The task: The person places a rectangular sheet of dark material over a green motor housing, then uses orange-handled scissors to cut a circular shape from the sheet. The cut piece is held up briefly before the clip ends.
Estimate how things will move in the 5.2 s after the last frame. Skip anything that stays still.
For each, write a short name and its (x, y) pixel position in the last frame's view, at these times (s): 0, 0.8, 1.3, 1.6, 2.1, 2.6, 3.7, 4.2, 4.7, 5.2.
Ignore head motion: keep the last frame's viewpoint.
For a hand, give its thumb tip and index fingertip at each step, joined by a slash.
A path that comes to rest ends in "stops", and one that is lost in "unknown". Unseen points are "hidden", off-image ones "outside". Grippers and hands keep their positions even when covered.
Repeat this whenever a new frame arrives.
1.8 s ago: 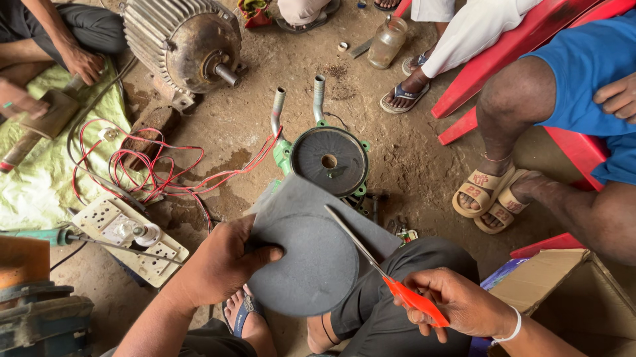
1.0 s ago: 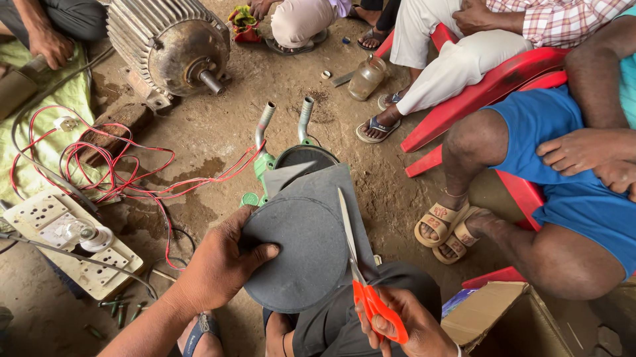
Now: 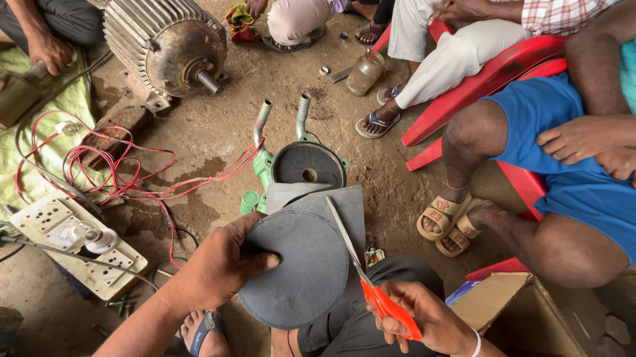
orange-handled scissors: (367, 281) (373, 288) (367, 255) (355, 254) (361, 258) (361, 259) (334, 276) (337, 283) (335, 286) (332, 286)
dark grey round sheet: (293, 268) (285, 276) (294, 215) (288, 216) (291, 216) (285, 231) (255, 264) (252, 267) (258, 282) (250, 284)
grey sheet offcut: (313, 199) (310, 193) (365, 168) (368, 188) (374, 189) (372, 206) (297, 186) (294, 184) (282, 189) (289, 189)
left hand: (276, 262)/(280, 223) (268, 268)/(274, 231) (254, 243)/(266, 206) (266, 232)/(260, 204) (267, 231)/(261, 201) (258, 243)/(255, 215) (223, 277)/(215, 225) (219, 275)/(216, 227) (225, 290)/(221, 243) (219, 289)/(217, 250)
right hand: (384, 323)/(372, 312) (390, 325)/(384, 320) (372, 294)/(363, 279) (366, 295)/(350, 282) (369, 299)/(356, 289) (378, 304)/(361, 290) (357, 320)/(340, 307) (352, 323)/(347, 316) (361, 329)/(345, 316) (352, 323)/(344, 317)

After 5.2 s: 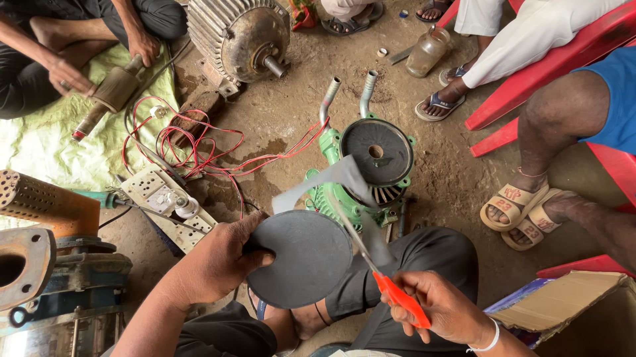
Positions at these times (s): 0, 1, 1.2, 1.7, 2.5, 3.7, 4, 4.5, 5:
orange-handled scissors: (376, 271) (316, 272) (313, 269) (313, 244) (336, 248) (357, 250) (358, 252) (360, 257) (362, 258)
dark grey round sheet: (297, 259) (272, 186) (274, 184) (285, 193) (296, 204) (310, 209) stops
grey sheet offcut: (336, 177) (248, 235) stops
left hand: (270, 260)/(269, 226) (279, 210)/(282, 205) (280, 207)/(286, 208) (298, 222)/(306, 226) (312, 233)/(314, 217) (309, 235)/(291, 208) (305, 233)/(286, 210) (299, 231)/(280, 207) (297, 231)/(277, 205)
right hand: (394, 308)/(387, 302) (338, 271)/(305, 298) (342, 267)/(304, 298) (362, 252)/(307, 286) (361, 278)/(331, 283) (382, 296)/(352, 288) (377, 291)/(355, 285) (380, 301)/(357, 290) (385, 302)/(365, 296)

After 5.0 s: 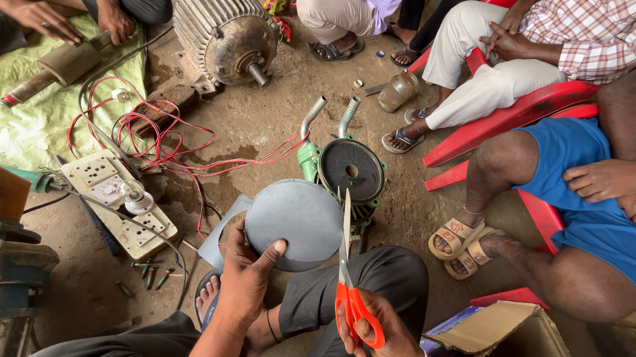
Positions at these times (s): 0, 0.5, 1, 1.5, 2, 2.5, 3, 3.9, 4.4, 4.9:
orange-handled scissors: (344, 276) (344, 283) (350, 281) (351, 288) (355, 289) (356, 292) (353, 299) (355, 306) (358, 305) (357, 313)
dark grey round sheet: (293, 224) (292, 224) (300, 231) (296, 230) (301, 239) (300, 238) (296, 239) (296, 251) (303, 262) (297, 261)
left hand: (283, 244)/(262, 215) (277, 240)/(251, 208) (285, 247)/(263, 209) (278, 244)/(259, 204) (282, 249)/(265, 205) (281, 248)/(265, 208) (275, 247)/(259, 208) (278, 254)/(269, 214) (282, 261)/(278, 222) (278, 260)/(275, 223)
right hand: (367, 320)/(341, 315) (360, 325)/(339, 318) (374, 323)/(348, 320) (375, 335)/(350, 326) (383, 336)/(354, 329) (380, 342)/(355, 328) (372, 348)/(353, 334) (374, 349)/(368, 339) (376, 324)/(360, 333) (379, 336)/(366, 343)

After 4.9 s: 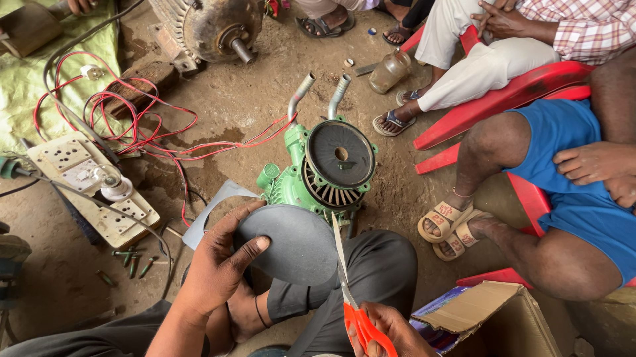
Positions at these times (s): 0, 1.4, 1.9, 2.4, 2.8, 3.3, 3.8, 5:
dark grey round sheet: (286, 245) (283, 253) (283, 254) (284, 264) (282, 263) (288, 274) (286, 272) (290, 267)
left hand: (267, 244)/(263, 206) (269, 246)/(266, 213) (266, 245)/(265, 212) (271, 253)/(275, 221) (270, 251)/(270, 219) (273, 255)/(279, 229) (275, 252)/(280, 227) (279, 250)/(280, 218)
right hand: (368, 315)/(356, 323) (366, 334)/(362, 327) (363, 339)/(358, 323) (371, 318)/(363, 323) (365, 347)/(366, 334) (375, 310)/(359, 318) (365, 347)/(365, 335) (374, 337)/(372, 330)

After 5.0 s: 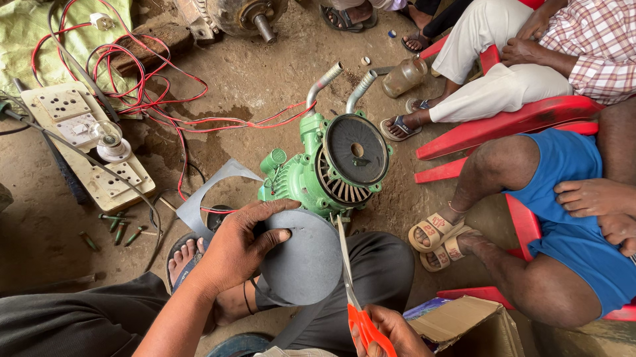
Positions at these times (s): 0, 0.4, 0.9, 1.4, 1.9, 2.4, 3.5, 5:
dark grey round sheet: (298, 256) (298, 256) (301, 264) (298, 264) (299, 271) (294, 272) (289, 274) (287, 272)
left hand: (290, 237)/(294, 205) (291, 235)/(295, 205) (297, 244)/(304, 211) (296, 240)/(300, 208) (298, 250)/(308, 220) (296, 248)/(304, 217) (299, 255)/(310, 219) (298, 251)/(300, 219)
right hand: (361, 336)/(359, 330) (364, 345)/(359, 336) (372, 334)/(361, 328) (366, 347)/(360, 339) (367, 339)/(356, 327) (365, 345)/(362, 342) (368, 348)/(366, 344) (374, 350)/(368, 345)

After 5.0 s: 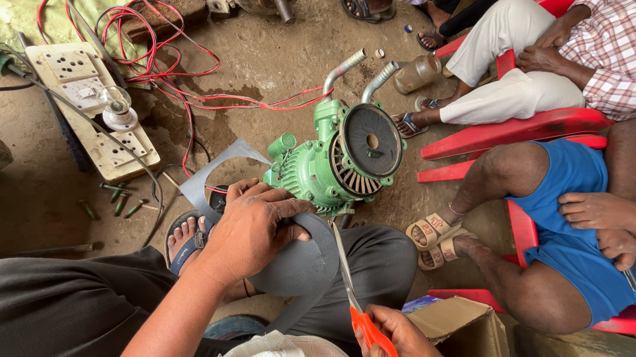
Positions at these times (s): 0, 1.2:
left hand: (306, 238)/(310, 207) (310, 243)/(321, 221)

